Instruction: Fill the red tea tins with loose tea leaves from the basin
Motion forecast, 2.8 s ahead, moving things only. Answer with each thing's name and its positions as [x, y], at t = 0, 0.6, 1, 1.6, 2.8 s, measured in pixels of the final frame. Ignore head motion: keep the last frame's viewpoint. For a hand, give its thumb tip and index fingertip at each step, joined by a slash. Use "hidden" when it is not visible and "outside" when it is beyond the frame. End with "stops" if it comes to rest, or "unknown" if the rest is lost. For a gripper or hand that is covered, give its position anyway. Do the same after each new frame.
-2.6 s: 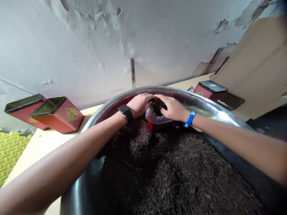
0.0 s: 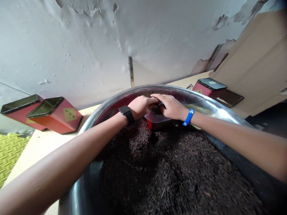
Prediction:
red tea tin with plastic liner: [157, 117] [157, 118] [157, 117] [161, 111] [163, 112]
left hand: [156, 106]/[161, 103] [153, 106]/[161, 100] [157, 105]/[159, 104] [156, 104]/[160, 105] [152, 103]/[154, 99]
right hand: [162, 108]/[151, 96] [162, 108]/[151, 96] [162, 107]/[151, 96] [151, 169]/[139, 151] [164, 171]/[148, 157]

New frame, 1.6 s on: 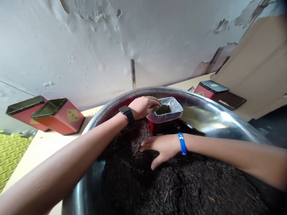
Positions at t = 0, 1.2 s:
left hand: [159, 107]/[162, 107] [155, 105]/[157, 102]
right hand: [154, 172]/[141, 153] [167, 174]/[151, 160]

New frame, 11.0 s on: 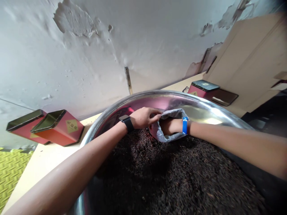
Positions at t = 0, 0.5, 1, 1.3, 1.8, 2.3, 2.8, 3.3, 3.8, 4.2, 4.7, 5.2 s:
red tea tin with plastic liner: [167, 126] [167, 126] [165, 123] [164, 117] [164, 119] [165, 115] [163, 121] [163, 119] [166, 121] [165, 120] [151, 117] [142, 102]
left hand: [161, 117]/[164, 115] [161, 117]/[164, 115] [157, 113]/[158, 114] [152, 109]/[152, 114] [153, 110]/[152, 115] [153, 112]/[152, 115] [153, 110]/[152, 115] [152, 109]/[150, 116] [155, 112]/[153, 118] [156, 115]/[157, 114] [136, 108]/[143, 104] [124, 94]/[130, 88]

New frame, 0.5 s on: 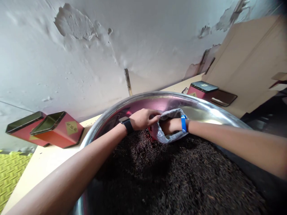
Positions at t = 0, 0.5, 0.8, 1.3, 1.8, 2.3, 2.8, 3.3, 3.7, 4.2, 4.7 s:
red tea tin with plastic liner: [167, 127] [164, 124] [163, 118] [163, 120] [165, 116] [162, 122] [163, 120] [165, 122] [165, 121] [150, 118] [142, 103]
left hand: [160, 118]/[163, 116] [156, 114]/[157, 115] [152, 110]/[152, 115] [152, 110]/[151, 116] [152, 112]/[152, 116] [152, 111]/[151, 116] [152, 110]/[150, 117] [154, 113]/[152, 119] [155, 116]/[156, 115] [136, 109]/[142, 105] [124, 95]/[129, 89]

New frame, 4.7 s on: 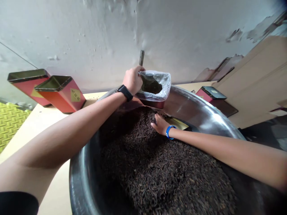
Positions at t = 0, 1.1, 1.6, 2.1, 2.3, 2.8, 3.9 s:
red tea tin with plastic liner: [153, 90] [152, 94] [152, 94] [153, 99] [153, 101] [154, 101] [154, 95]
left hand: [139, 76]/[145, 72] [139, 80]/[147, 77] [139, 81]/[148, 77] [142, 84]/[150, 82] [143, 87]/[151, 85] [145, 88]/[153, 86] [141, 83]/[150, 78]
right hand: [152, 123]/[155, 115] [139, 126]/[137, 134] [132, 132]/[133, 144] [123, 140]/[128, 155] [172, 185]/[159, 195] [152, 134]/[150, 136] [138, 136]/[136, 131]

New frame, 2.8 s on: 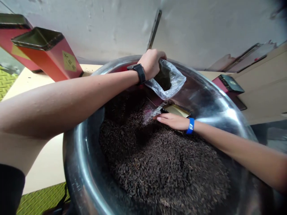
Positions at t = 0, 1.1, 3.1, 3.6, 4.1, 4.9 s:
red tea tin with plastic liner: [164, 82] [167, 74] [168, 72] [168, 73] [165, 75] [164, 76]
left hand: [157, 63]/[167, 63] [154, 54]/[167, 49] [155, 51]/[170, 46] [154, 51]/[168, 48] [157, 55]/[169, 52] [157, 56]/[168, 53]
right hand: [156, 118]/[153, 120] [139, 119]/[137, 114] unknown

